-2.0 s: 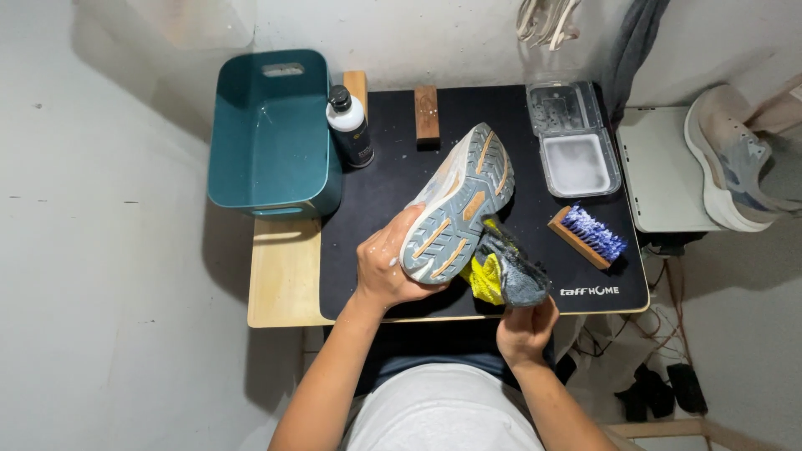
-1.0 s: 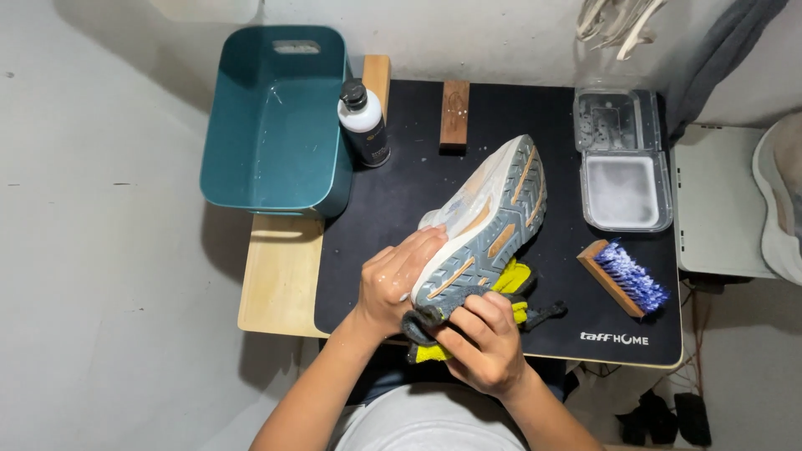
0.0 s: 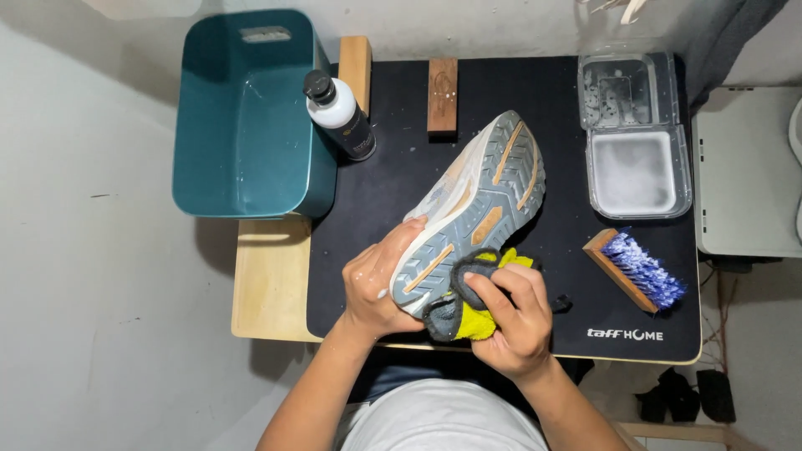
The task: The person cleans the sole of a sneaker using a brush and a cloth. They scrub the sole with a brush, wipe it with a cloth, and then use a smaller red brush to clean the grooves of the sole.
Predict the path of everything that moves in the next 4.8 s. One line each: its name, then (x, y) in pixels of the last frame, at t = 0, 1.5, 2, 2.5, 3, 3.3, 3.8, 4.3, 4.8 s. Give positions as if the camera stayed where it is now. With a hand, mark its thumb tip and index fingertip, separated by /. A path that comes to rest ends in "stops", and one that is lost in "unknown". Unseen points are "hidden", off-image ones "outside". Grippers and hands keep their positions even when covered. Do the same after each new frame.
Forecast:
grey and orange sneaker: (470, 213) (476, 221) (480, 214) (480, 215) (487, 200) (485, 208) (485, 202) (479, 219) (473, 228)
yellow and grey cloth: (479, 296) (516, 304) (462, 315) (563, 272) (474, 265) (491, 295) (468, 270) (492, 317) (499, 292)
left hand: (444, 289)/(418, 229) (462, 311)/(420, 235) (417, 263)/(423, 234) (466, 309)/(421, 227) (464, 300)/(428, 226) (460, 294)/(430, 228) (468, 298)/(426, 226) (458, 304)/(426, 235) (463, 326)/(419, 233)
right hand: (483, 304)/(472, 277) (520, 327)/(531, 299) (439, 367)/(399, 327) (623, 274)/(630, 243) (489, 269)/(478, 229) (505, 323)/(483, 275) (488, 278)/(461, 234) (482, 357)/(488, 308) (501, 298)/(484, 275)

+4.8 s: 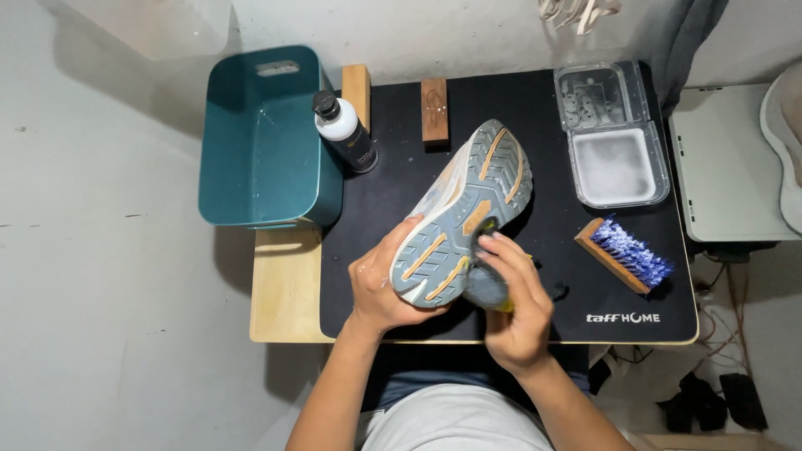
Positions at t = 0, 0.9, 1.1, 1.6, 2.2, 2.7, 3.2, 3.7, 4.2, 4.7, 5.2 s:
grey and orange sneaker: (464, 213) (462, 205) (473, 203) (460, 209) (453, 210) (455, 205) (464, 219) (447, 222) (412, 229) (393, 231) (397, 234)
yellow and grey cloth: (496, 278) (507, 270) (441, 279) (478, 296) (509, 66) (496, 76) stops
wooden brush with blue bristles: (623, 256) (623, 256) (623, 256) (623, 256) (623, 256) (623, 256) (623, 256) (621, 247) (513, 99) (493, 131) (481, 135)
left hand: (461, 302)/(417, 221) (456, 298)/(413, 221) (411, 255)/(410, 229) (435, 276)/(411, 223) (444, 289)/(404, 221) (450, 285)/(398, 212) (454, 300)/(407, 224) (427, 305)/(396, 226) (339, 320)/(376, 245) (331, 294)/(371, 252) (362, 270)/(372, 258)
right hand: (494, 275)/(477, 255) (519, 288)/(507, 247) (426, 296)/(393, 256) (508, 320)/(473, 274) (531, 88)/(516, 15) (647, 233)/(664, 209) (628, 279)/(664, 261) (632, 272)/(672, 252) (513, 109)/(543, 86) (490, 156)/(524, 119) (491, 157)/(497, 103)

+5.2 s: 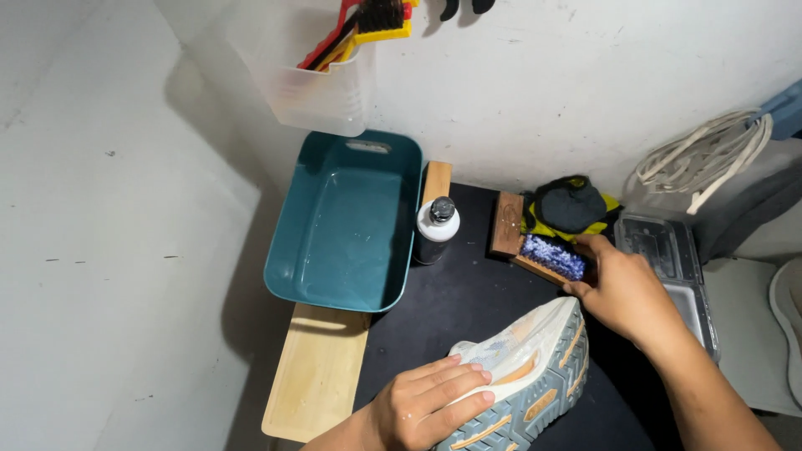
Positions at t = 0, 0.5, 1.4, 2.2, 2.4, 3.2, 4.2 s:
grey and orange sneaker: (519, 376) (517, 380) (525, 391) (589, 358) (582, 363) (567, 358) (555, 343)
small red brush: (333, 34) (333, 34) (752, 323) (734, 368) (696, 335) (687, 345) (688, 349)
left hand: (471, 406)/(485, 396) (479, 450)/(485, 405) outside/(481, 377) (550, 450)/(537, 344) outside/(532, 353) (531, 447)/(520, 348) (518, 426)/(520, 338)
right hand: (567, 288)/(578, 239) (418, 34)/(412, 4) outside (754, 407)/(760, 375) (729, 369)/(717, 351) (709, 357)/(715, 366) (704, 364)/(713, 377)

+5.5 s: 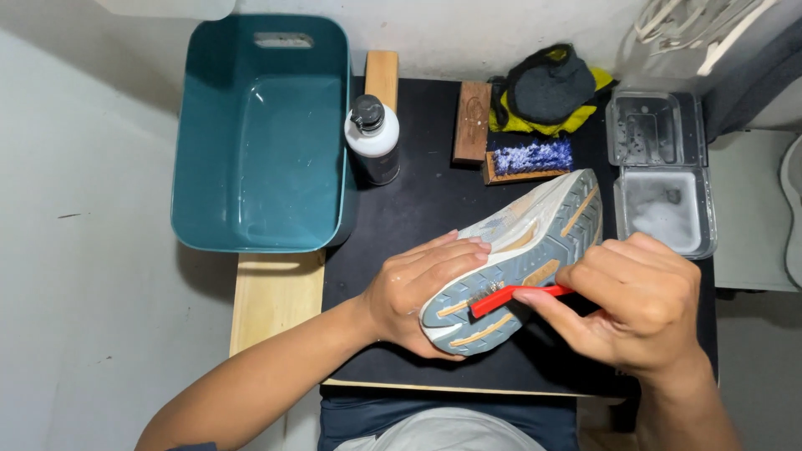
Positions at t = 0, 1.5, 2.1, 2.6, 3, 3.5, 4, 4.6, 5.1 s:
grey and orange sneaker: (519, 256) (534, 261) (537, 259) (540, 259) (543, 258) stops
small red brush: (524, 293) (546, 292) (538, 290) (574, 268) (563, 278) (516, 320) (494, 323) (578, 272) (547, 302)
left hand: (476, 354)/(480, 263) (489, 366)/(493, 268) (489, 367)/(493, 265) (491, 364)/(495, 263) (495, 364)/(497, 262) (492, 365)/(499, 265) (489, 364)/(497, 267) (494, 363)/(498, 264) (498, 365)/(503, 267)
right hand: (511, 287)/(573, 299) (521, 290)/(605, 301) (515, 288)/(594, 299) (552, 270)/(618, 280) (535, 282)/(607, 287) (495, 321)/(564, 329) (474, 323)/(549, 334) (560, 271)/(639, 291) (524, 305)/(584, 311)

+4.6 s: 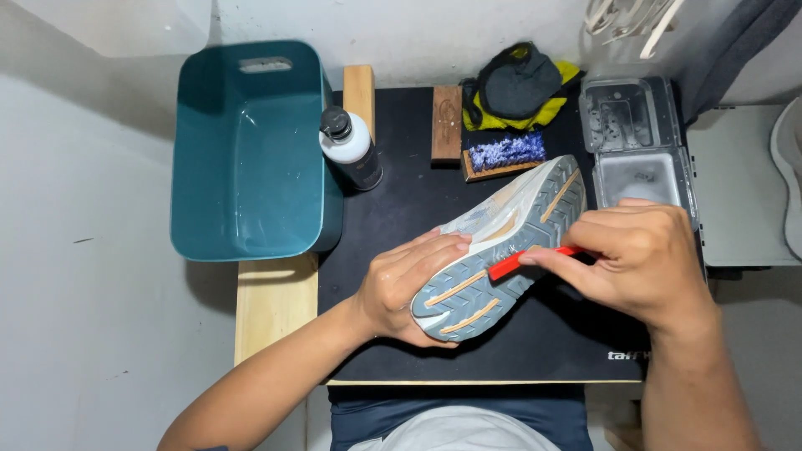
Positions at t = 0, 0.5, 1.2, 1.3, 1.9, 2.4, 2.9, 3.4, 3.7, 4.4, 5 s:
grey and orange sneaker: (504, 246) (507, 244) (508, 243) (510, 245) (509, 243) (510, 244) (514, 246) (512, 250) (514, 253) (547, 264) (547, 260)
small red brush: (539, 254) (510, 284) (545, 261) (521, 281) (549, 253) (549, 262) (524, 271) (515, 279) (540, 309) (525, 300) (531, 330)
left hand: (465, 346)/(463, 252) (467, 347)/(467, 254) (469, 342)/(465, 248) (469, 343)/(467, 251) (470, 342)/(466, 248) (468, 345)/(466, 250) (472, 345)/(473, 259) (472, 349)/(469, 255) (471, 352)/(468, 254) (507, 359)/(479, 276) (507, 354)/(475, 264)
right hand: (522, 254)/(598, 266) (488, 288)/(546, 290) (530, 258)/(581, 274) (503, 279)/(575, 300) (532, 246)/(586, 267) (540, 255)/(588, 278) (571, 289)/(523, 256) (557, 302)/(519, 272) (573, 333)/(545, 298) (560, 344)/(530, 296) (555, 378)/(525, 310)

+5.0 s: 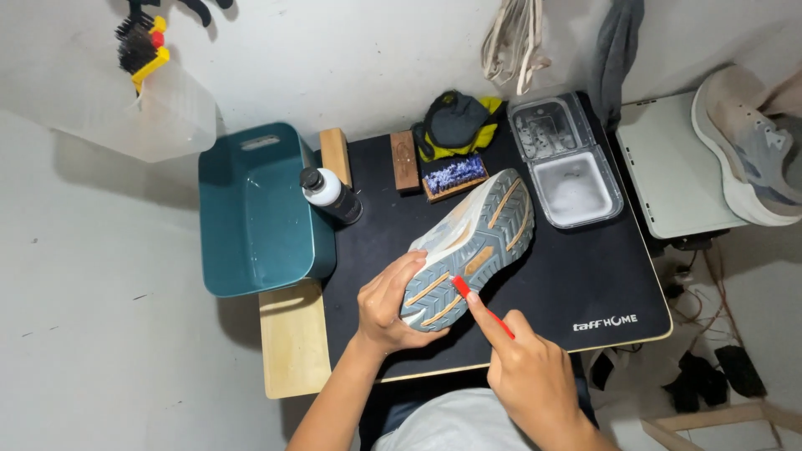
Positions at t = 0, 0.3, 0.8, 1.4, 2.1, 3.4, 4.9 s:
grey and orange sneaker: (470, 249) (466, 246) (462, 241) (461, 236) (457, 236) stops
small red brush: (481, 307) (467, 278) (467, 280) (481, 299) (470, 291) (462, 284) (483, 309)
left hand: (453, 323)/(419, 261) (453, 321)/(417, 261) (448, 315)/(413, 254) stops
right hand: (508, 343)/(472, 292) (489, 309)/(457, 270) (497, 321)/(459, 270) (515, 332)/(476, 288) (502, 331)/(462, 278) (498, 321)/(452, 271) (518, 355)/(477, 297)

